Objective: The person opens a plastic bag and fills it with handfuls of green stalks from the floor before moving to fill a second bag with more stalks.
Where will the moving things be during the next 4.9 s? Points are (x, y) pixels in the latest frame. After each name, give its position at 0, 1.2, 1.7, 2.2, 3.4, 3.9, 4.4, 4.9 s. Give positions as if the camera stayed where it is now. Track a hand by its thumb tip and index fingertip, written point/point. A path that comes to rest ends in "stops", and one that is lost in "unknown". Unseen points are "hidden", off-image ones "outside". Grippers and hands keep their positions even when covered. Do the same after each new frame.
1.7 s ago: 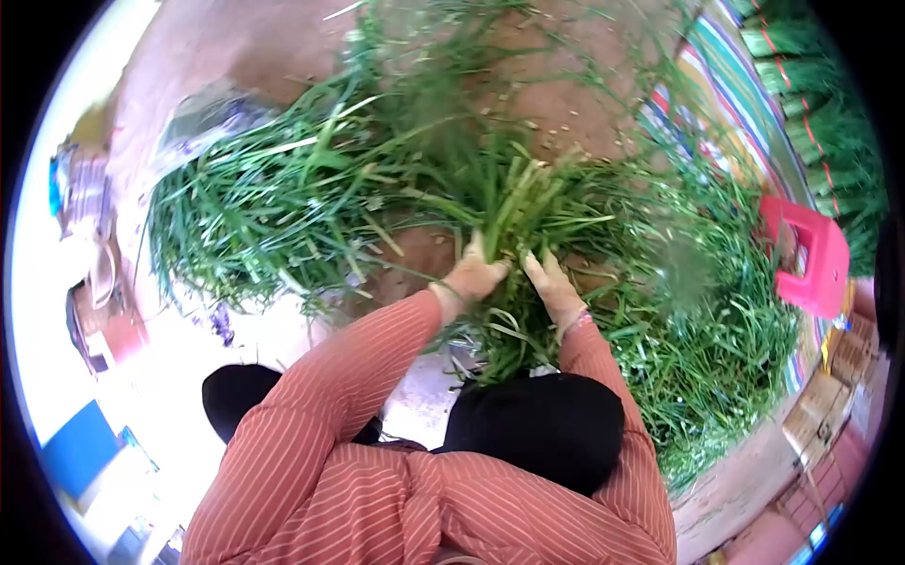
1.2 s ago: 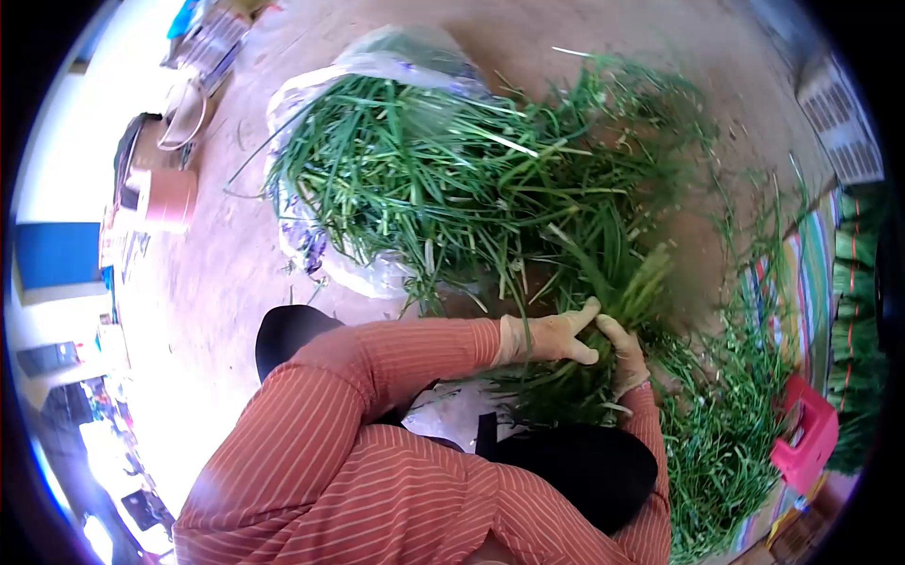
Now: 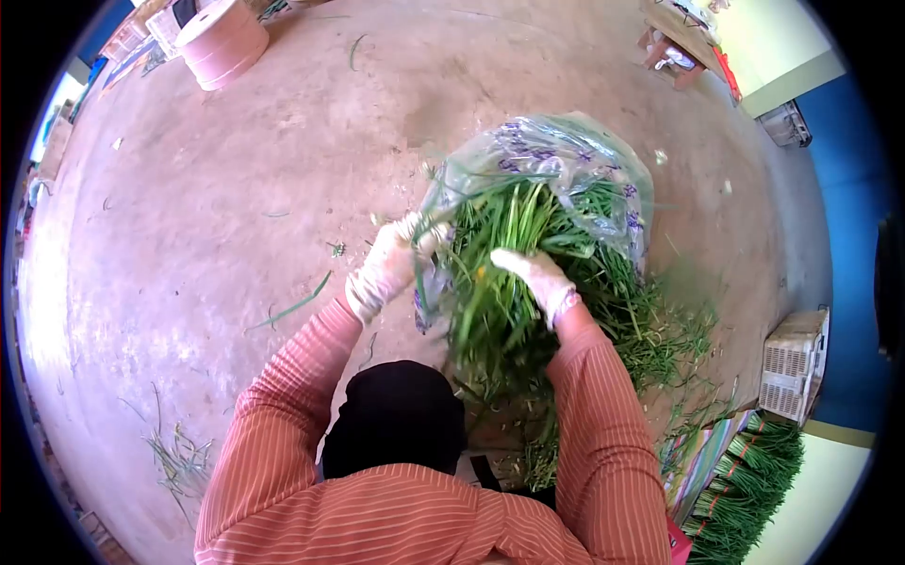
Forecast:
clear plastic bag with purple print: (544, 205) (511, 224) (514, 249) (494, 257) (533, 427) (539, 442) (516, 432) (519, 455)
left hand: (445, 236)/(452, 218) (445, 305)/(439, 292) (409, 326)/(403, 312) (426, 331)/(429, 327) (365, 506)/(372, 492) (555, 403)/(599, 349) (581, 332)/(575, 325) (612, 381)/(582, 367)
right hand: (500, 252)/(500, 259) (650, 272)/(654, 269) (669, 305)/(671, 297) (637, 329)/(638, 330) (724, 484)/(727, 479) (701, 513)/(698, 503) (552, 556)/(549, 539) outside

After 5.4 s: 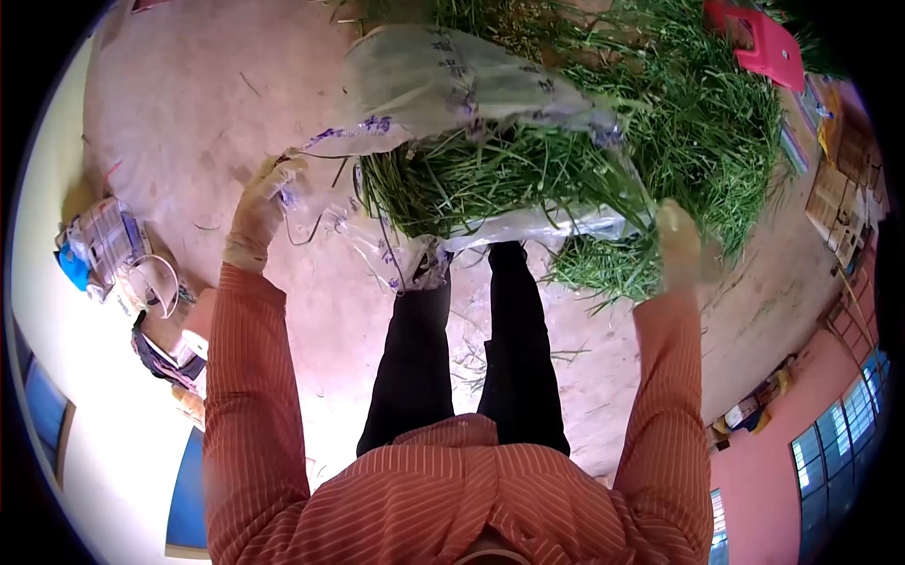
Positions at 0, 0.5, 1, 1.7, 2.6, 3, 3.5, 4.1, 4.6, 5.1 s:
clear plastic bag with purple print: (474, 155) (496, 157) (501, 160) (527, 167) (547, 199) (514, 173) (531, 163) (536, 158) stops
left hand: (286, 162)/(299, 156) (301, 169)/(314, 160) (304, 167)/(327, 166) (362, 184)/(376, 203) (177, 255)/(198, 224) (243, 172)/(234, 152) (510, 251)/(495, 205) (444, 146)/(445, 125) (458, 146)/(457, 136) (436, 137)/(420, 124)
right hand: (662, 215)/(667, 206) (453, 226)/(461, 244) (527, 298)/(512, 289) (601, 240)/(604, 234) (678, 312)/(659, 302) (657, 313)/(647, 296) (656, 319)/(639, 310) (639, 329)/(641, 314) (650, 315)/(635, 307) (655, 307)/(636, 300)

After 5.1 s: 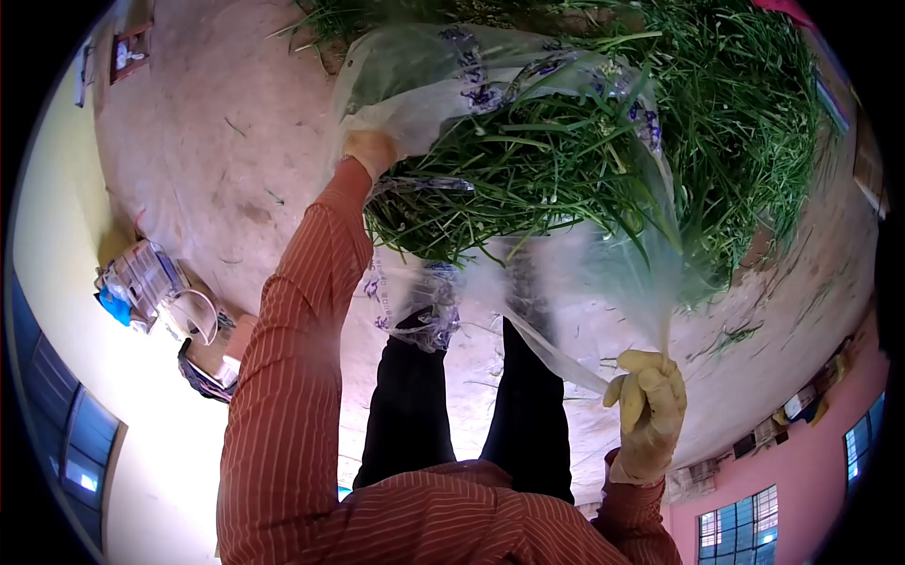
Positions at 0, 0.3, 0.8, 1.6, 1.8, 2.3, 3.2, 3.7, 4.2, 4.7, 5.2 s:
clear plastic bag with purple print: (502, 169) (508, 168) (491, 220) outside (312, 457) (393, 479) (499, 438) (513, 416) (532, 349) (521, 327) (523, 370)
bunch of green stalks: hidden hidden hidden hidden hidden hidden hidden hidden hidden (699, 239) (744, 327)
left hand: (401, 155)/(385, 143) (424, 198)/(430, 199) (324, 418)/(338, 405) (129, 511)/(138, 515) (179, 521)/(189, 516) (310, 514)/(310, 495) (491, 495)/(496, 485) (507, 499)/(501, 480) (543, 477)/(529, 460) (545, 462)/(533, 445) (539, 474)/(524, 457)
right hand: (656, 371)/(630, 360) (658, 373)/(636, 358) (645, 400)/(645, 379) outside outside/(437, 552) (491, 469)/(460, 454) (569, 354)/(572, 339) (653, 377)/(675, 351) (717, 290)/(745, 260) (707, 250)/(718, 233) (774, 337)/(777, 317)

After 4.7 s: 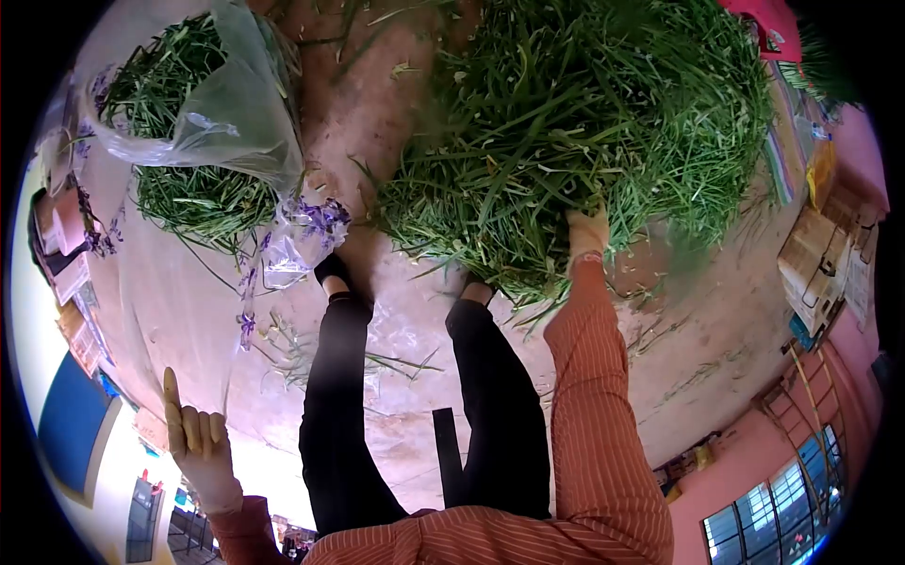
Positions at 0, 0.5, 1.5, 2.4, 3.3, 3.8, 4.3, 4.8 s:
clear plastic bag with purple print: (205, 141) (190, 149) (125, 182) (246, 172) (155, 143) (156, 140) (201, 135) (195, 136)
bunch of green stalks: (559, 191) (620, 306) (88, 259) hidden hidden hidden hidden hidden
small bunch of green stalks: hidden hidden hidden outside (425, 407) hidden hidden hidden
left hand: (172, 408)/(167, 368) (157, 421)/(147, 378) (90, 422)/(92, 386) (170, 347)/(188, 336) (81, 349)/(90, 320) (87, 387)/(97, 359) (137, 361)/(149, 335) (174, 347)/(181, 323)
right hand: (568, 203)/(591, 196) (680, 332)/(687, 300) (71, 250)/(100, 189) outside (492, 496)/(511, 482) (128, 300)/(135, 238) (432, 217)/(529, 209) (477, 175)/(513, 170)

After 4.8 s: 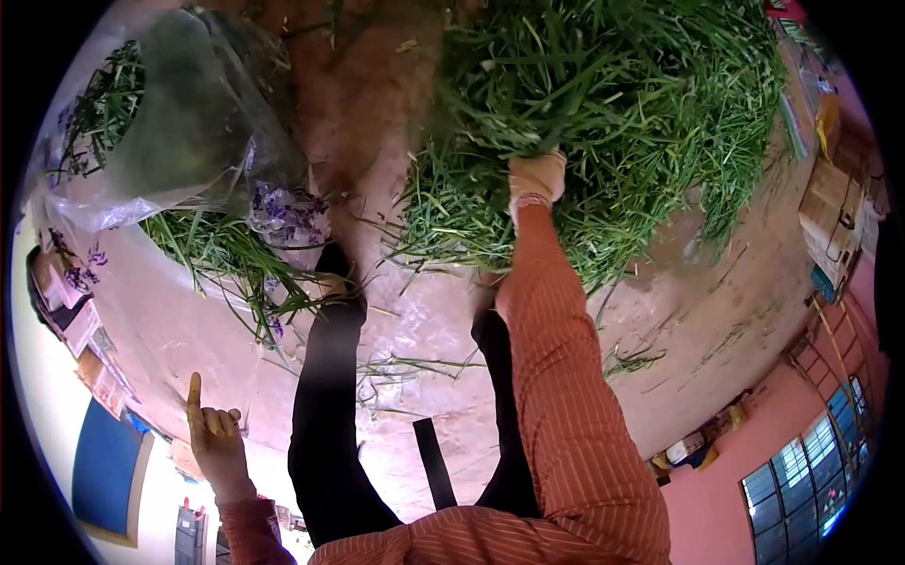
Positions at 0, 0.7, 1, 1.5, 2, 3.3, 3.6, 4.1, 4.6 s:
clear plastic bag with purple print: (177, 155) (203, 163) (193, 143) (185, 170) (181, 158) stops
bunch of green stalks: (537, 120) (558, 336) (235, 436) (99, 261) hidden hidden hidden hidden hidden
bunch of green stalks: hidden hidden hidden hidden (546, 222) (646, 215) (596, 205) (571, 236) (508, 546)
left hand: (192, 408)/(196, 376) (124, 454)/(122, 411) (116, 484)/(112, 428) (109, 469)/(104, 431) (235, 356)/(125, 308) (615, 266)/(593, 162) (601, 274)/(581, 190) (616, 376)/(615, 310) (217, 502)/(221, 476)
right hand: (507, 154)/(545, 145) (582, 455)/(585, 415) (307, 535)/(258, 515) (115, 344)/(105, 299) (611, 261)/(629, 241) (637, 263)/(613, 222) (601, 233)/(570, 213) (595, 243)/(579, 247) (667, 428)/(637, 424)

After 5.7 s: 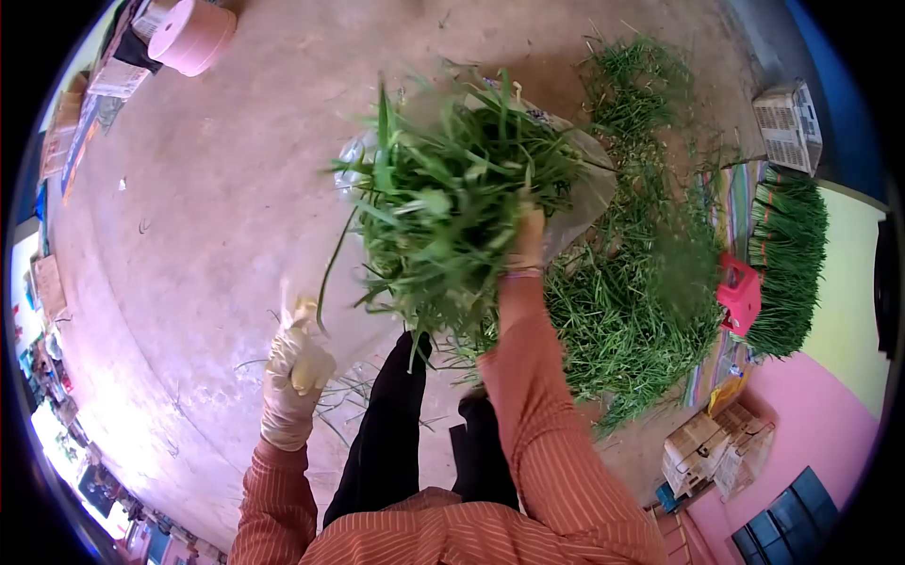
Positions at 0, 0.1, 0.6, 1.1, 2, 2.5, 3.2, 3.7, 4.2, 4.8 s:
clear plastic bag with purple print: (516, 177) (508, 176) (456, 197) (454, 210) (479, 227) (459, 212) (442, 211) stops
bunch of green stalks: (445, 198) (419, 190) (397, 199) hidden hidden hidden hidden hidden hidden hidden
bunch of green stalks: hidden hidden hidden hidden hidden hidden (566, 365) (566, 365) (560, 356) (583, 343)
left hand: (288, 336)/(314, 307) (285, 302)/(306, 265) (251, 271)/(269, 237) (309, 333)/(328, 310) (285, 232)/(340, 216) (298, 295)/(321, 291) (580, 459)/(609, 444) (506, 303)/(494, 283) (525, 344)/(529, 346) (535, 335)/(532, 326)
right hand: (516, 187)/(496, 176) (448, 191)/(455, 177) (520, 181)/(540, 177) (572, 290)/(557, 304) (700, 320)/(679, 316) (690, 277)/(657, 287) (575, 456)/(573, 448) (585, 402)/(576, 404) (532, 362)/(536, 351) (603, 323)/(629, 308)

